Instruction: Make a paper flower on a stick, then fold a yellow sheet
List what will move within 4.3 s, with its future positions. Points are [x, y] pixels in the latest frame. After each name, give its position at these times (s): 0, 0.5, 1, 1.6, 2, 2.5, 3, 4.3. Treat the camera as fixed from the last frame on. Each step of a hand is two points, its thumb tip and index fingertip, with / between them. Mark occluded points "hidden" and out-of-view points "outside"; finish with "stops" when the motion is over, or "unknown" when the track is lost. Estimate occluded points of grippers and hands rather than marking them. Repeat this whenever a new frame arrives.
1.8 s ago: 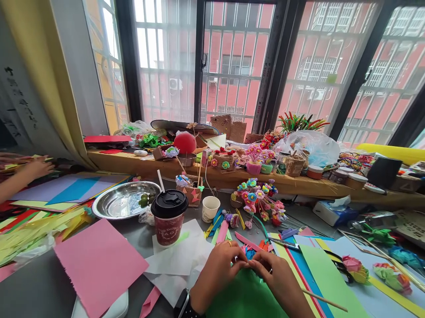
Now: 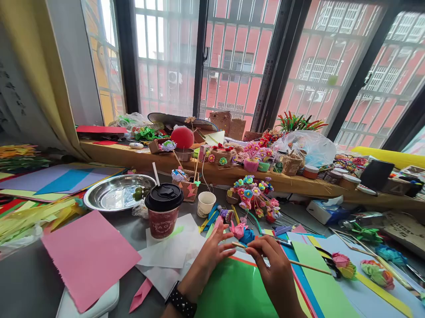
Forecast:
pink and blue paper flower: [242, 232] [238, 238] [236, 238] [234, 238] [234, 238] [234, 238] [235, 241] [231, 238]
thin wooden stick: [283, 260] [272, 259] [274, 259] [275, 259] [277, 259] [280, 265] [287, 262] [277, 262]
left hand: [222, 221]/[230, 226] [229, 230]/[234, 221] [233, 237]/[234, 222] [234, 238]/[233, 221] [234, 239]/[234, 223] [233, 239]/[233, 222] [232, 241]/[235, 221] [225, 222]/[228, 223]
right hand: [251, 248]/[249, 251] [243, 257]/[240, 259] [243, 257]/[240, 258] [242, 257]/[240, 258] [241, 257]/[240, 260] [240, 259]/[239, 259] [255, 248]/[255, 243] [243, 256]/[242, 250]

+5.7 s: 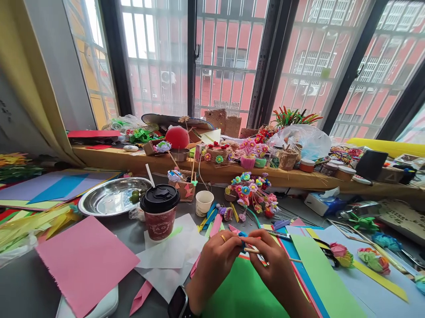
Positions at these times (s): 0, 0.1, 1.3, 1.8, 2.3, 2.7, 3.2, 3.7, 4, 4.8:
pink and blue paper flower: [242, 238] [240, 249] [243, 266] [243, 265] [242, 265] [240, 263] [240, 264] [244, 249] [243, 252] [242, 246]
thin wooden stick: [273, 255] [274, 258] [269, 261] [269, 262] [270, 262] [265, 263] [265, 262] [273, 258] stops
left hand: [241, 246]/[248, 246] [239, 245]/[245, 244] [238, 252]/[240, 252] [240, 253]/[240, 251] [240, 256]/[238, 252] [230, 255]/[240, 251] [231, 253]/[236, 254] [245, 248]/[242, 235] [248, 251]/[245, 242] [251, 256]/[244, 235]
right hand: [252, 250]/[240, 240] [252, 253]/[240, 241] [248, 248]/[244, 252] [248, 249]/[244, 251] [253, 254]/[243, 252] [247, 253]/[239, 251] [246, 253]/[240, 255] [255, 238]/[253, 238] [254, 242]/[247, 235] [257, 243]/[248, 233]

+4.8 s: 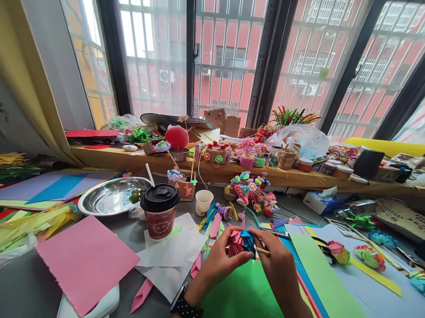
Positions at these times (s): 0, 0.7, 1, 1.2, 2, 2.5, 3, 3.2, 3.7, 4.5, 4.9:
pink and blue paper flower: [241, 244] [239, 240] [236, 238] [237, 240] [225, 233] [233, 238] [241, 233] [241, 233] [240, 240] [242, 240] [244, 242]
thin wooden stick: [271, 254] [270, 254] [270, 255] [272, 255] [270, 263] [270, 255] [272, 247] stops
left hand: [250, 253]/[244, 233] [246, 240]/[239, 224] [242, 235]/[236, 223] [244, 236]/[237, 224] [236, 239]/[225, 211] [245, 251]/[241, 224] [244, 252]/[240, 217] [245, 255]/[242, 218] [246, 256]/[244, 228] [249, 260]/[246, 226] [250, 265]/[248, 228]
right hand: [256, 240]/[248, 230] [253, 239]/[249, 234] [252, 240]/[246, 233] [252, 243]/[243, 229] [249, 264]/[235, 230] [249, 242]/[245, 247] [257, 237]/[253, 243] [256, 238]/[253, 244] [250, 247]/[257, 254] [253, 251]/[257, 256] [254, 249]/[262, 263]

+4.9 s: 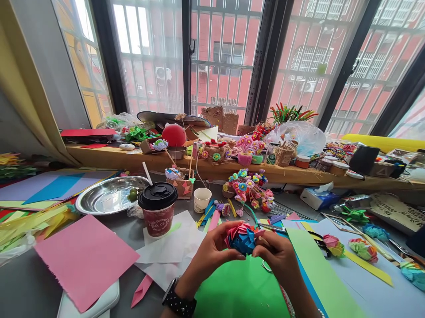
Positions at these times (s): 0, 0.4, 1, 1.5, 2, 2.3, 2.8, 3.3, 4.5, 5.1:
pink and blue paper flower: [241, 238] [238, 237] [226, 221] [231, 227] [233, 231] [235, 233] [240, 232] [240, 238] [237, 233] [237, 233]
thin wooden stick: [268, 246] [268, 247] [269, 228] [273, 241] [273, 247] [273, 248] [278, 246] [279, 247] [284, 259] [283, 259]
left hand: [246, 260]/[244, 224] [251, 262]/[244, 223] [235, 233]/[218, 210] [234, 233]/[229, 215] [233, 230]/[234, 222] [237, 233]/[237, 222] [234, 230]/[237, 230] [239, 245]/[240, 244] [232, 238]/[234, 247] [233, 240]/[234, 248]
right hand: [250, 245]/[259, 258] [246, 246]/[250, 250] [267, 230]/[253, 230] [251, 242]/[247, 242] [246, 243]/[246, 240] [245, 245]/[247, 247] [244, 240]/[245, 244] [243, 245]/[243, 248] [241, 243]/[238, 249] [241, 244]/[238, 248]

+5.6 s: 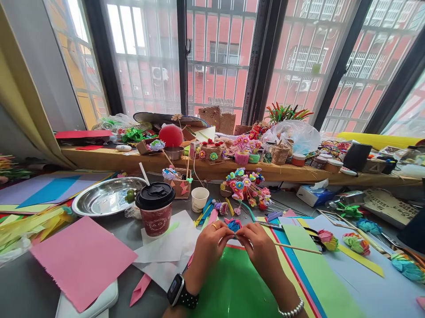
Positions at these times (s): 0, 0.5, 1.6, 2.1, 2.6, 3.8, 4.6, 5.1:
pink and blue paper flower: [234, 227] [235, 236] [235, 234] [232, 229] [227, 229] [222, 227] [217, 231] [218, 232]
thin wooden stick: [276, 244] [276, 252] [279, 250] [276, 247] [265, 242] [258, 241] [265, 250] [266, 250]
left hand: [231, 233]/[234, 235] [231, 236]/[234, 239] [232, 241]/[236, 242] [233, 238]/[238, 239] [216, 215]/[224, 219] [213, 217]/[228, 217] [212, 219]/[222, 211] [210, 220]/[221, 211]
right hand: [240, 234]/[236, 238] [238, 239]/[236, 245] [238, 238]/[239, 245] [236, 237]/[237, 243] [234, 240]/[232, 243] [230, 242]/[229, 246] [226, 244]/[222, 245] [222, 245]/[225, 247]

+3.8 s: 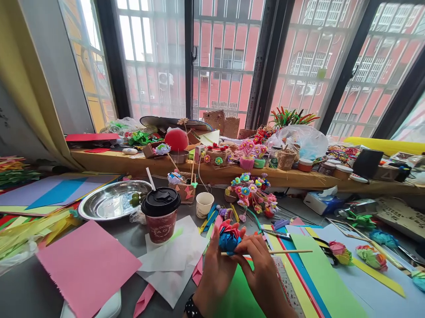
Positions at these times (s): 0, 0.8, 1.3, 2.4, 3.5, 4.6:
pink and blue paper flower: [229, 237] [224, 241] [224, 241] [221, 236] [230, 228] [238, 231]
thin wooden stick: [267, 253] [276, 264] [276, 264] [271, 258] [271, 259] [266, 251]
left hand: [219, 225]/[235, 226] [218, 227]/[228, 219] [216, 228]/[227, 218] [214, 226]/[219, 214] [237, 240]/[231, 216] [240, 244]/[235, 217]
right hand: [238, 253]/[236, 257] [233, 256]/[229, 256] [229, 256]/[232, 258] [239, 253]/[243, 242] [247, 250]/[242, 243] [246, 247]/[252, 226]

